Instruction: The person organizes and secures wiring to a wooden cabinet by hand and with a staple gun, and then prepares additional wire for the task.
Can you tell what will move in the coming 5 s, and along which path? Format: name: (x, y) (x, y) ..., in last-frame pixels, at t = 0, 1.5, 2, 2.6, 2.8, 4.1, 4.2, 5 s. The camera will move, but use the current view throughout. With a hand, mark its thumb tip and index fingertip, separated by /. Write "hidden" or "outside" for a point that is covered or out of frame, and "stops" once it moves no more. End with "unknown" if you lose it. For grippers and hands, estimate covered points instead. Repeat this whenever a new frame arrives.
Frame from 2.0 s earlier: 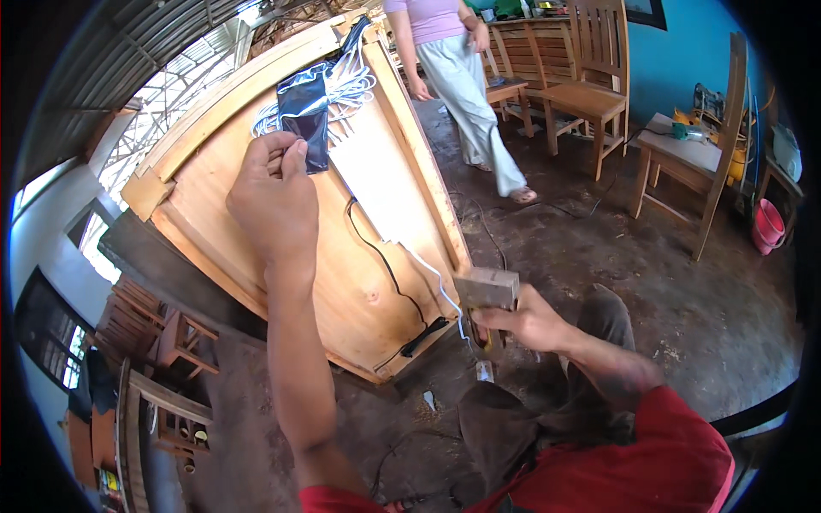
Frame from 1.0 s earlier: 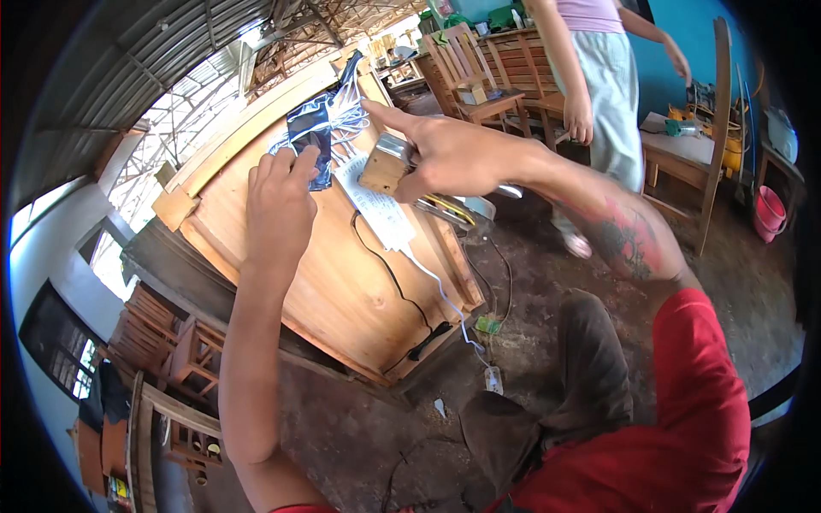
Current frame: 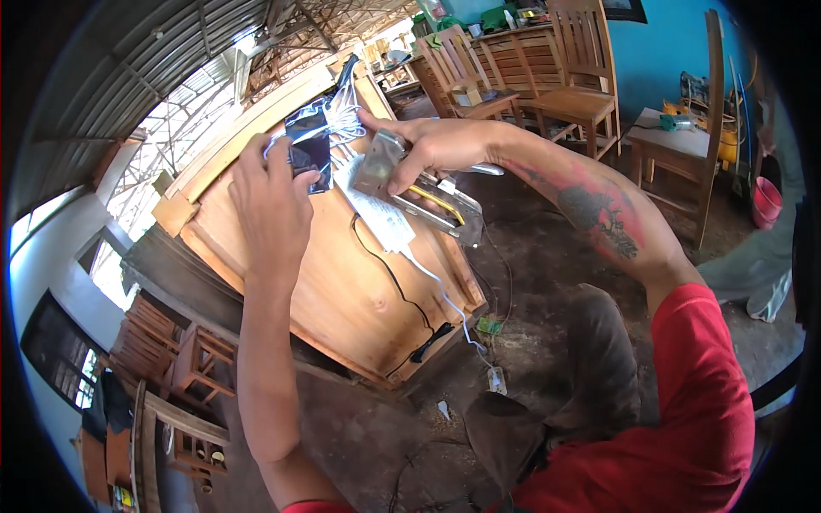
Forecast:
metal staple gun: (417, 189) (416, 192) (487, 224) (417, 193) (413, 188) (430, 177) stops
black plastic strip: (309, 147) (307, 125) (325, 116) (305, 128) (301, 130) (304, 143) stops
left hand: (300, 170)/(288, 143) (310, 166)/(326, 131) (329, 138)/(342, 120) (312, 153)/(330, 125) (326, 152)/(321, 130) (301, 212)/(321, 166) (314, 215)/(320, 170) (316, 220)/(320, 179)
right hand: (397, 196)/(372, 127) (399, 201)/(364, 129) (481, 233)/(435, 169) (405, 202)/(366, 121) (403, 196)/(363, 122) (423, 183)/(361, 120) stops

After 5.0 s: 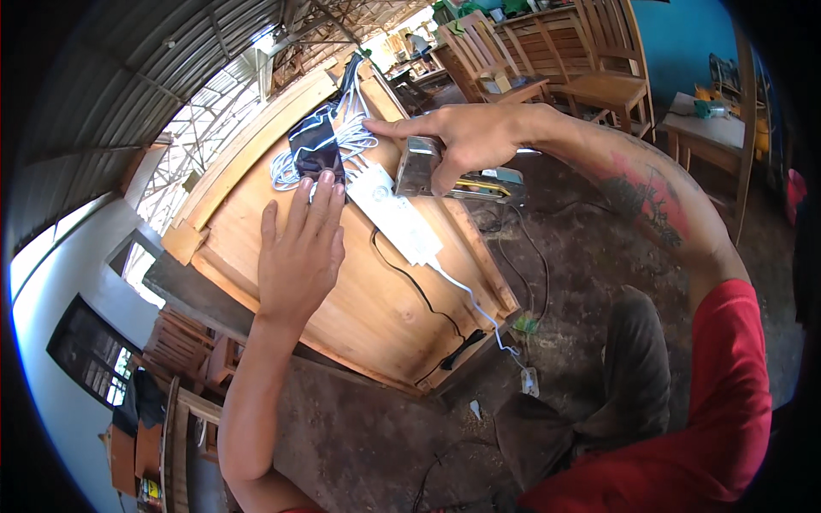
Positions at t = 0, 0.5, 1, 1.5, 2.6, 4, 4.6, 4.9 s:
metal staple gun: (455, 177) (455, 175) (455, 178) (491, 206) (339, 261) (338, 250) (344, 246) (343, 244)
black plastic strip: (317, 146) (314, 151) (316, 148) (318, 148) (317, 145) (310, 144) (317, 140) (320, 128)
left hand: (335, 232)/(336, 188) (317, 242)/(342, 199) (353, 224)/(344, 176) (353, 217)/(347, 174) (360, 224)/(376, 201) (407, 329)/(384, 290) (297, 124)/(230, 72) (323, 141)/(261, 104)
right hand: (451, 190)/(374, 125) (452, 195)/(385, 135) (445, 186)/(372, 121) (486, 218)/(444, 171) (327, 241)/(333, 260) (310, 218)/(311, 229) stops

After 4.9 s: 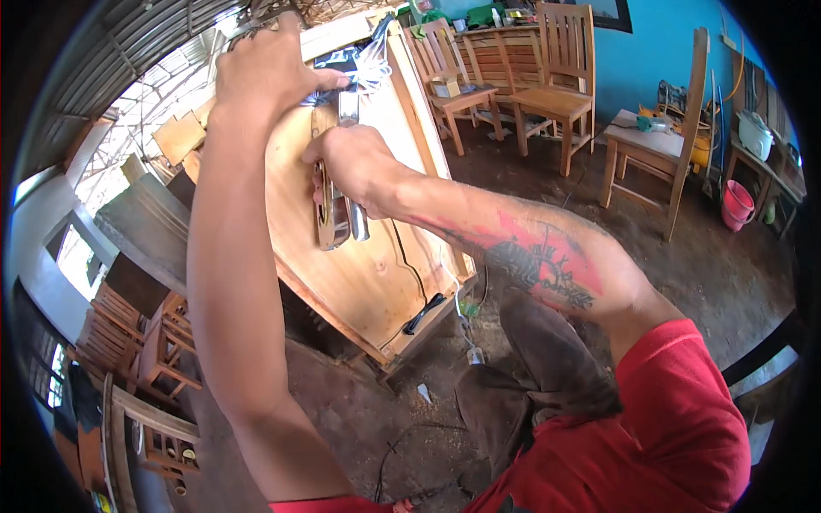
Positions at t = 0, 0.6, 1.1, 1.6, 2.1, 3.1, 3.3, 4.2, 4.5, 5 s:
metal staple gun: (337, 177) (323, 189) (328, 179) (367, 186) (350, 176) (345, 187) (342, 185) (424, 346) (418, 329) (363, 177)
black plastic strip: (333, 71) (327, 66) (337, 69) (333, 84) (333, 83) (332, 81) (332, 82) (324, 89) stops
left hand: (338, 79)/(286, 37) (329, 80)/(283, 26) (336, 80)/(280, 17) (323, 93)/(291, 17) unknown
right hand: (311, 152)/(313, 163) (309, 168)/(309, 176) (311, 158)/(307, 164) (356, 183)/(348, 189) (340, 152)/(332, 168) (328, 149)/(326, 165) (326, 150)/(327, 169) (417, 358)/(423, 359) (413, 342)/(419, 340) (347, 187)/(342, 186)

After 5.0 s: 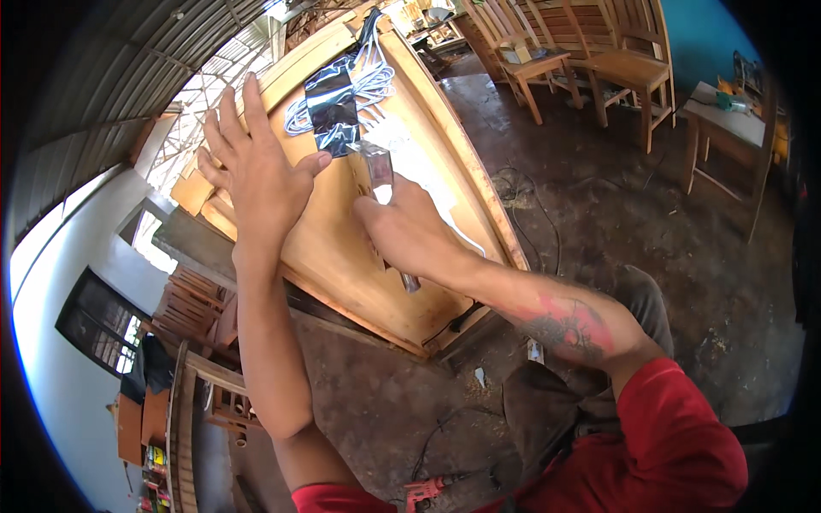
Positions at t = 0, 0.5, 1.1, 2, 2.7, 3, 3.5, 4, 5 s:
metal staple gun: (382, 192) (356, 210) (373, 214) hidden hidden hidden (572, 383) (578, 371) (587, 354)
black plastic strip: (332, 106) (337, 107) (345, 87) (329, 88) (318, 109) (319, 91) hidden hidden (318, 107)
bundle of white wires: (364, 87) (364, 87) (364, 87) (364, 87) (364, 87) (364, 87) (352, 73) stops
left hand: (316, 151)/(253, 79) (310, 143)/(248, 62) (313, 124)/(256, 37) (348, 127)/(266, 58) (325, 145)/(227, 94) (407, 130)/(357, 110) (377, 99)/(368, 90) (374, 97)/(375, 78) (417, 107)/(369, 85)
right hand: (360, 209)/(365, 199) (350, 198)/(364, 201) (355, 181)/(373, 186) (575, 342)/(573, 333) (562, 374)/(560, 365) (567, 383)/(565, 373) (559, 389)/(558, 380) (558, 373)/(558, 364) (359, 40)/(355, 12)

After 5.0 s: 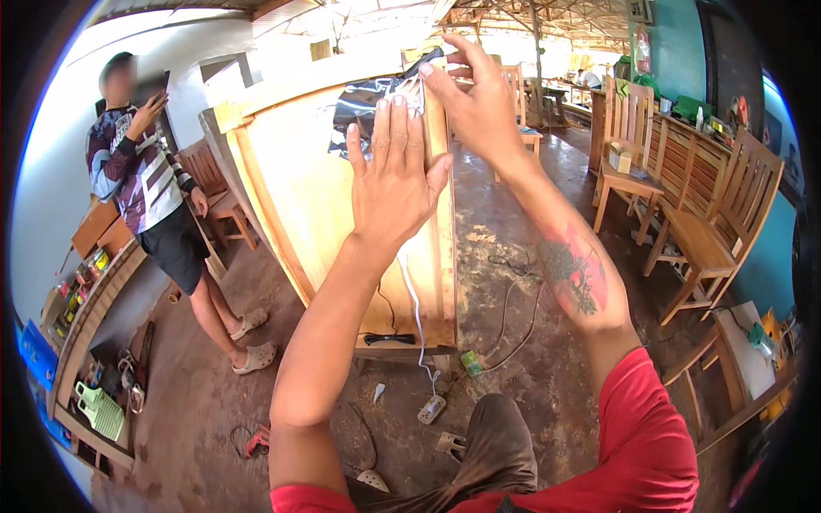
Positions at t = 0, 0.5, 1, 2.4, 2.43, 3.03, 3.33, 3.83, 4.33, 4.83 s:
shiny translucent plastic bag: hidden hidden hidden (640, 172) (640, 172) (640, 172) (640, 172) (640, 172) (642, 185) (635, 139)

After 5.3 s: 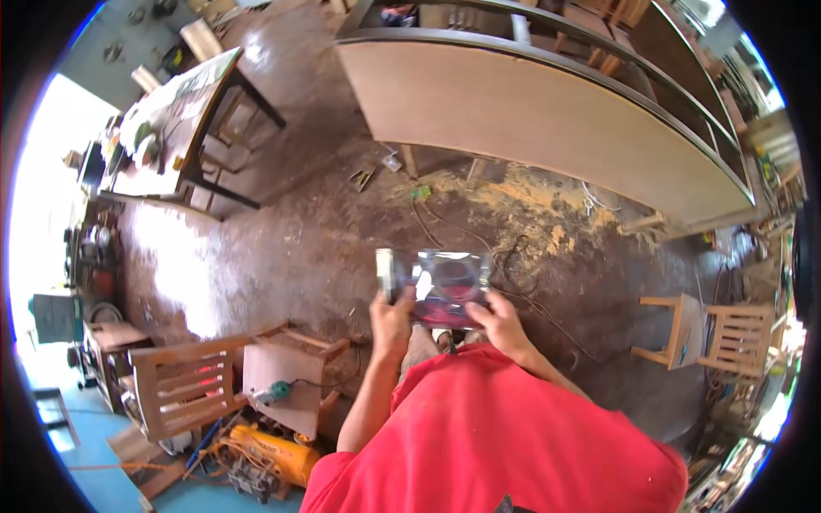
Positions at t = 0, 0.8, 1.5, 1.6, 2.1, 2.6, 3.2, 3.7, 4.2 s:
shiny translucent plastic bag: (434, 285) (284, 161) (219, 133) (208, 135) (181, 134) (178, 102) (187, 83) (174, 90) (170, 89)
left hand: (412, 288)/(413, 285) (275, 195)/(279, 197) (229, 147)/(241, 144) (216, 154)/(227, 150) (192, 154)/(203, 148) (190, 119)/(197, 116) (202, 98)/(205, 91) (184, 104)/(190, 101) (179, 99)/(186, 94)
right hand: (470, 305)/(466, 298) (313, 168)/(303, 144) (245, 137)/(241, 129) (229, 143)/(226, 135) (195, 149)/(201, 140) (192, 118)/(198, 116) (199, 91)/(204, 90) (187, 96)/(190, 96) (175, 101)/(185, 95)

